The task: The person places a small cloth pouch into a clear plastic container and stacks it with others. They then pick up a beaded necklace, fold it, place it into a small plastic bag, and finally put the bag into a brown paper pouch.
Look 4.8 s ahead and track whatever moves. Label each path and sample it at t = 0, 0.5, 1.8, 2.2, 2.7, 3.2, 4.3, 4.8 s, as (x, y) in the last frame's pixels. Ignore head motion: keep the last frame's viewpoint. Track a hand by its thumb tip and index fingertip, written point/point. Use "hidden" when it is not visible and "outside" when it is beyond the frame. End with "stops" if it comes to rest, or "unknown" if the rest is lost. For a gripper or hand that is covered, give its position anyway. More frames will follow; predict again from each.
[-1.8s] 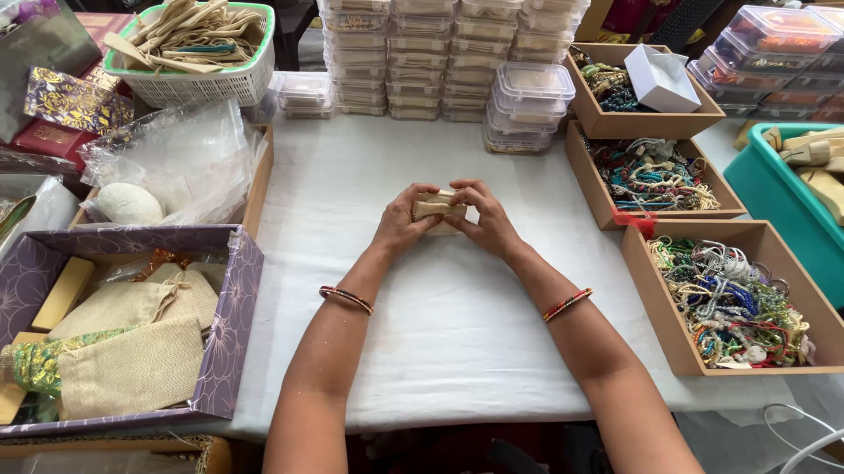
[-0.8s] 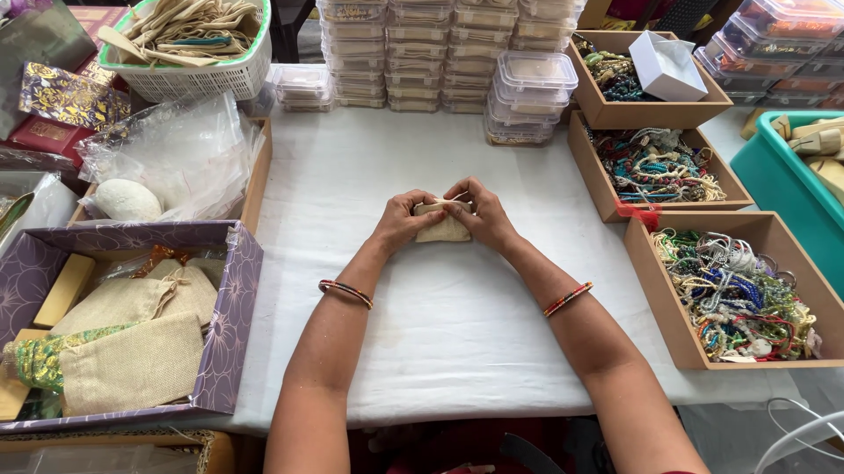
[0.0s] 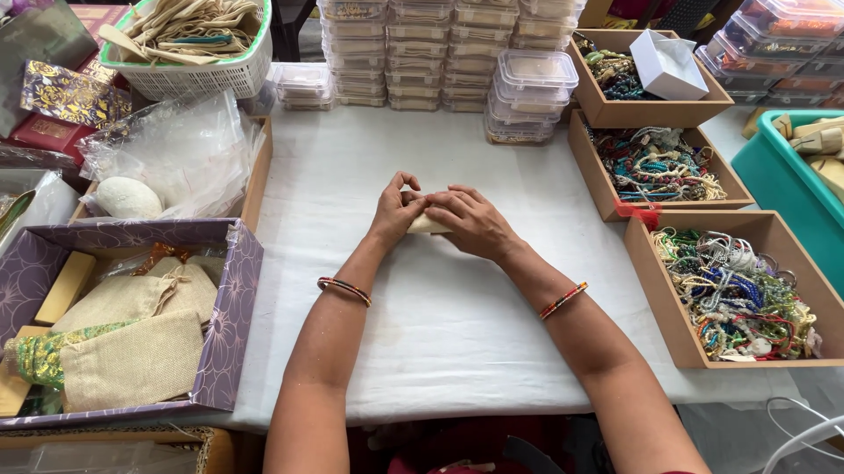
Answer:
small beige cloth pouch: (427, 220) (447, 204) (439, 195) (442, 188) (440, 210) (426, 225) (432, 213) (435, 210)
left hand: (429, 195)/(418, 189) (447, 207)/(436, 175) (432, 195)/(431, 190) (421, 181)/(431, 192) (433, 192)/(435, 180) (424, 197)/(432, 183) unknown
right hand: (431, 230)/(426, 209) (444, 218)/(447, 199) (439, 229)/(443, 166) (449, 201)/(452, 174) (445, 199)/(448, 186) (435, 220)/(427, 213) (436, 222)/(435, 204) (439, 221)/(439, 202)

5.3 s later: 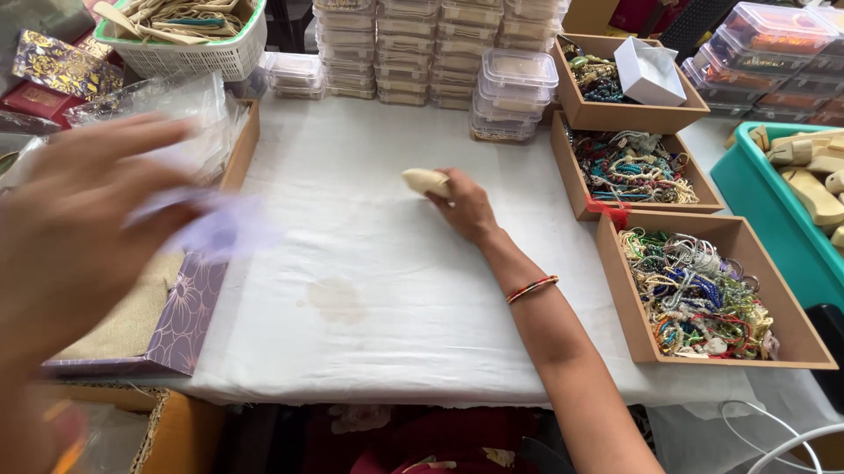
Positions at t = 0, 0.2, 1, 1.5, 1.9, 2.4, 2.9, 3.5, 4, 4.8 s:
small beige cloth pouch: (427, 183) (455, 173) (473, 156) (459, 165) (469, 154) (427, 172) (417, 202) stops
clear plastic container with hinged lid: (218, 224) (389, 158) (392, 174) (373, 172) (404, 184) (416, 192) (421, 193) (421, 194) (420, 194) (423, 201)
left hand: (242, 205)/(235, 185) (380, 162)/(373, 154) (367, 175)/(367, 174) (390, 199)/(399, 182) (390, 199)/(390, 203) (401, 214)/(399, 211) (405, 221)/(405, 172) (425, 224)/(412, 182) (427, 225)/(412, 187) (409, 204)/(398, 189)
right hand: (428, 194)/(435, 175) (452, 174)/(460, 165) (473, 158)/(483, 154) (453, 167)/(471, 154) (462, 166)/(481, 152) (431, 182)/(429, 160) (422, 196)/(418, 183) (425, 188)/(428, 187) (425, 195)/(431, 197) (422, 202)/(458, 146)

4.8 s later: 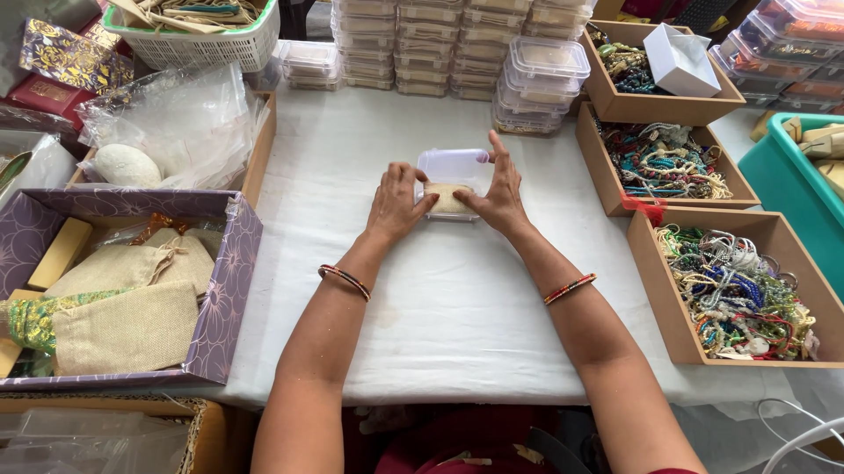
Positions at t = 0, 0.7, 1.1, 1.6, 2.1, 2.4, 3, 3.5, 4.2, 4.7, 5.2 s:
clear plastic container with hinged lid: (451, 194) (445, 201) (449, 201) (446, 194) (447, 194) (421, 183) (336, 131) (293, 59) (297, 57) (296, 91) (295, 123)
left hand: (437, 196)/(425, 181) (440, 223)/(421, 201) (438, 228)/(426, 201) (437, 216)/(429, 172) (440, 221)/(431, 174) (434, 207)/(425, 166) (328, 132)/(336, 122) (302, 63)/(303, 61) (305, 68)/(307, 57) (302, 62)/(285, 23) (228, 76)/(234, 11)
right hand: (451, 195)/(489, 136) (469, 218)/(468, 205) (469, 222)/(470, 203) (456, 218)/(462, 177) (454, 221)/(459, 172) (431, 215)/(438, 169) (432, 218)/(439, 176) (432, 221)/(438, 180) (432, 219)/(437, 184) (432, 223)/(437, 191) (432, 222)/(439, 195)

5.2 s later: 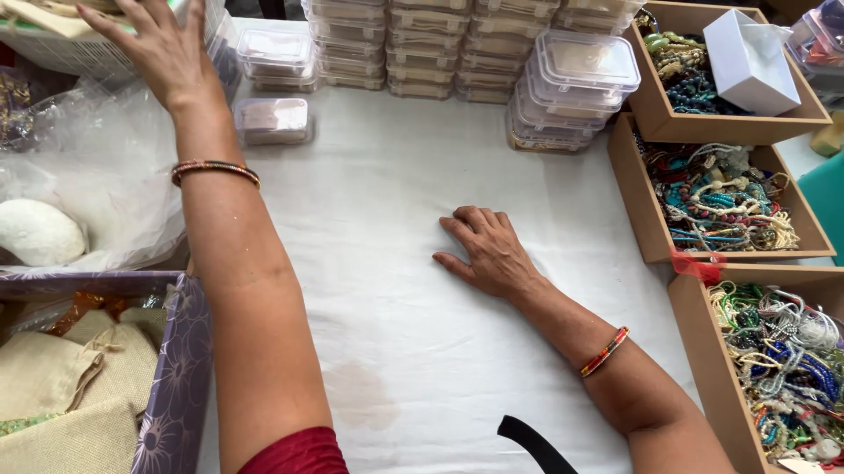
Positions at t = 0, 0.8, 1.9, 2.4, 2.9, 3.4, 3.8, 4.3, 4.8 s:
clear plastic container with hinged lid: (274, 121) (306, 87) (324, 125) (264, 43) (278, 40) (279, 36) stops
left hand: (188, 66)/outside (308, 121)/(305, 64) (301, 129)/(314, 108) (258, 52)/(245, 40) (296, 74)/(273, 43) (281, 80)/(252, 31) (311, 60)/(225, 19) (318, 64)/(233, 15) (309, 65)/(214, 28)

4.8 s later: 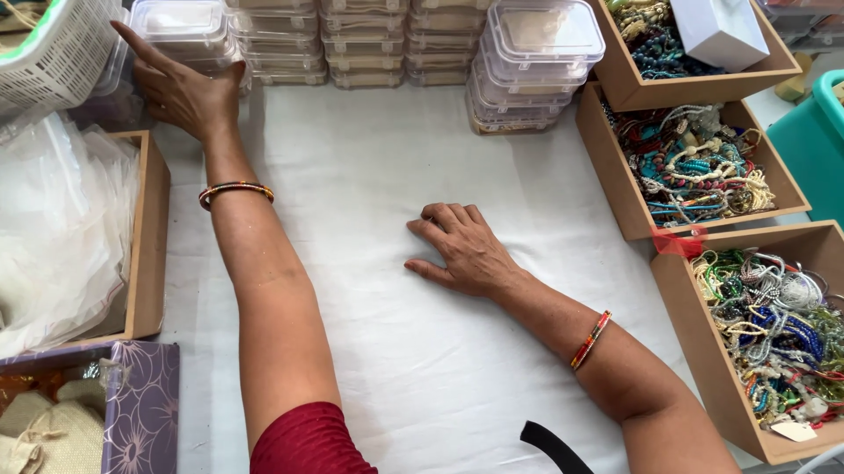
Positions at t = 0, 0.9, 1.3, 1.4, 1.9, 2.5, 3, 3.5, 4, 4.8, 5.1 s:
red and white beaded necklace: hidden hidden hidden hidden hidden hidden (664, 96) hidden hidden (412, 205) (398, 196)
left hand: (241, 65)/(118, 34) (229, 78)/(112, 29) (244, 82)/(128, 34) (255, 83)/(140, 35) (311, 125)/(232, 83) (389, 163)/(373, 145) (391, 173)/(381, 158) (400, 172)/(390, 157) (456, 221)/(464, 148) (388, 172)/(351, 158) (366, 168)/(346, 147)
right hand: (407, 264)/(413, 227) (408, 264)/(414, 228) (406, 264)/(412, 229) (407, 265)/(413, 230) (397, 262)/(402, 228) (666, 93)/(660, 81) (724, 48)/(714, 52) unknown

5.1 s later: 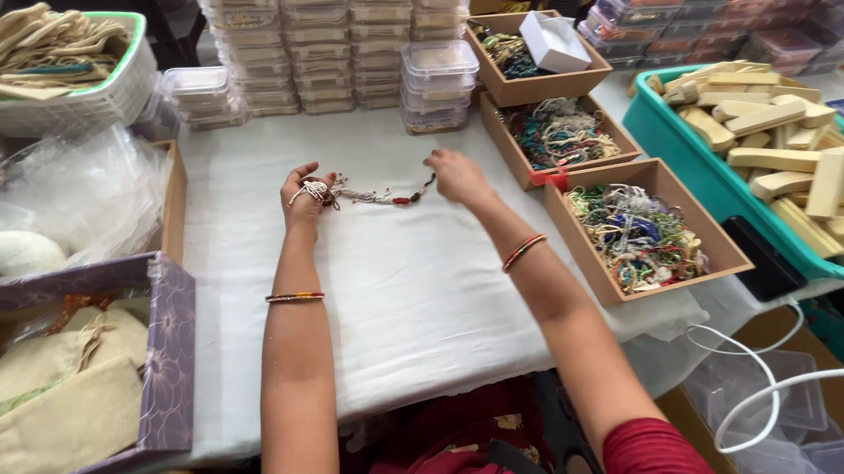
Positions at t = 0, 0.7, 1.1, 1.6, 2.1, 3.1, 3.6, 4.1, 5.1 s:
red and white beaded necklace: (359, 196) (379, 187) (382, 192) (375, 189) (361, 185) (376, 210) (390, 202) (387, 187) (381, 189)
left hand: (331, 173)/(315, 162) (294, 190)/(293, 189) (292, 200)/(291, 193) (287, 208)/(290, 202) (260, 181)/(258, 180) (314, 203)/(297, 187) (327, 219)/(311, 202) (306, 192)/(303, 198) (287, 199)/(281, 200)
right hand: (449, 167)/(430, 159) (477, 167)/(473, 165) (475, 172)/(474, 164) (403, 202)/(406, 172) (451, 171)/(445, 169) (391, 213)/(389, 181) (460, 180)/(468, 171) (475, 157)/(471, 157) (468, 178)/(472, 173)

